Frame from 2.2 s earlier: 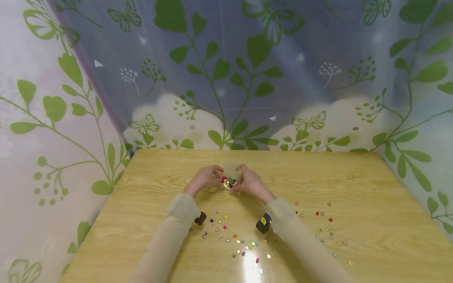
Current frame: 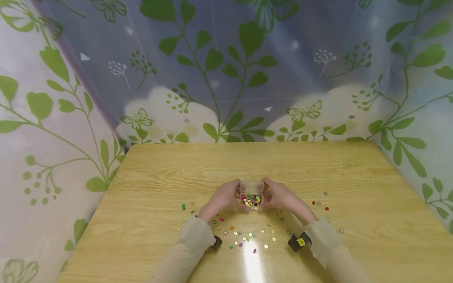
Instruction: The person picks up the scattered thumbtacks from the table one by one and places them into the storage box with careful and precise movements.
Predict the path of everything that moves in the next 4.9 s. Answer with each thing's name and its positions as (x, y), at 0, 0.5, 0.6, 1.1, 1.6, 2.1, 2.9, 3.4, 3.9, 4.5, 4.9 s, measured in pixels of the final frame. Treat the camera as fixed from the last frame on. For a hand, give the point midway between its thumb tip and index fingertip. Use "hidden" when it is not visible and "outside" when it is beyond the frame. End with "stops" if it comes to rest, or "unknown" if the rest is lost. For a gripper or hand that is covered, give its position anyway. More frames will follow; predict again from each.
dark-rimmed metal thumbtack: (325, 193) (325, 193) (325, 193) (325, 193) (324, 193) (324, 194) (268, 189) (256, 195) hidden hidden hidden
right hand: (257, 197) (258, 197) (259, 192) (311, 180) (319, 191) (319, 191) (268, 187) (256, 194) (267, 186) (311, 197) (313, 199)

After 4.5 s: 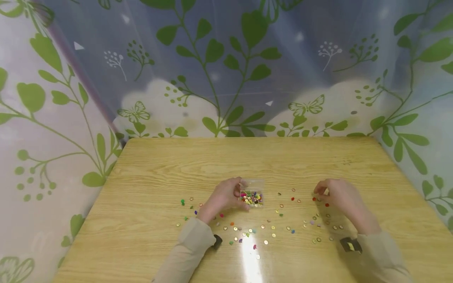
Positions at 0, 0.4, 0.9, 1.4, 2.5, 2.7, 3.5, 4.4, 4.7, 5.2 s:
dark-rimmed brass thumbtack: (319, 199) (318, 198) (309, 188) (271, 191) hidden hidden hidden hidden hidden hidden
orange-rimmed brass thumbtack: (294, 189) (294, 189) (294, 189) (294, 189) (294, 189) (294, 189) (293, 191) (262, 192) (257, 192) hidden
right hand: (311, 193) (314, 195) (305, 188) (270, 189) (281, 180) (290, 180) (290, 189) (261, 190) (256, 190) (273, 181)

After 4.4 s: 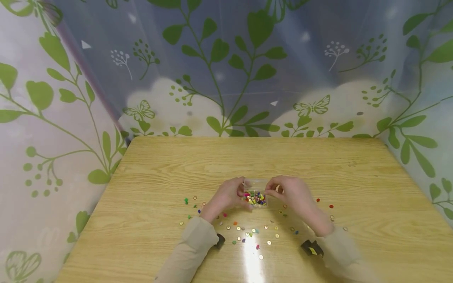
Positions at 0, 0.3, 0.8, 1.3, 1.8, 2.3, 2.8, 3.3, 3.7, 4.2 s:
red thumbtack: (331, 206) (331, 206) (331, 206) (331, 206) (329, 204) (307, 197) (270, 197) (262, 194) hidden hidden
right hand: (265, 190) (260, 190) (277, 182) (321, 191) (324, 203) (305, 196) (269, 195) (262, 194) (270, 194) (312, 193)

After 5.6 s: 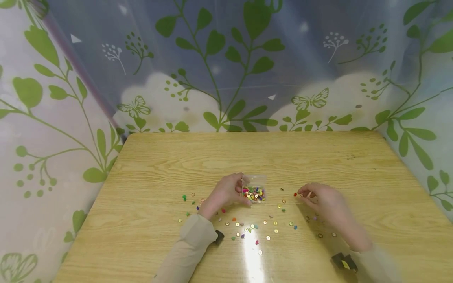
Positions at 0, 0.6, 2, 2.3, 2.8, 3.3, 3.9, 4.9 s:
brass thumbtack: (299, 195) (264, 190) hidden hidden hidden hidden hidden hidden
pink-rimmed brass thumbtack: (344, 222) (344, 222) (344, 222) (344, 222) (343, 221) (339, 213) (299, 205) (261, 190)
right hand: (297, 193) (264, 189) (316, 191) (334, 208) (336, 218) (334, 212) (297, 203) (261, 188)

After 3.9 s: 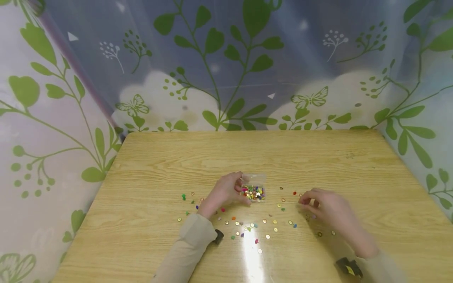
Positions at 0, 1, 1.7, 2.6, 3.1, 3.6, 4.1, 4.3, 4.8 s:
pink-rimmed brass thumbtack: (298, 204) (261, 189) hidden hidden hidden hidden hidden hidden hidden
yellow-rimmed brass thumbtack: (348, 240) (348, 240) (348, 240) (347, 239) (338, 235) (305, 207) (266, 186) (261, 185) hidden
right hand: (296, 202) (260, 187) (307, 191) (339, 235) (335, 231) (302, 207) (267, 186) (261, 184) (258, 184)

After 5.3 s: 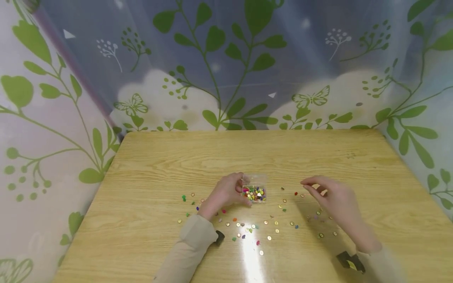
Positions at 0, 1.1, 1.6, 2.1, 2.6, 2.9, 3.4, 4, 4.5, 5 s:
brass thumbtack: hidden (338, 219) (315, 199) (281, 193) (259, 185) hidden hidden hidden hidden hidden
red-rimmed brass thumbtack: (331, 217) (331, 217) (331, 217) (331, 217) (331, 217) (331, 217) (331, 217) (331, 215) (326, 208) (297, 194)
right hand: (299, 184) (331, 215) (312, 200) (280, 193) (259, 184) (270, 184) (309, 192) (323, 211) (320, 206) (295, 195)

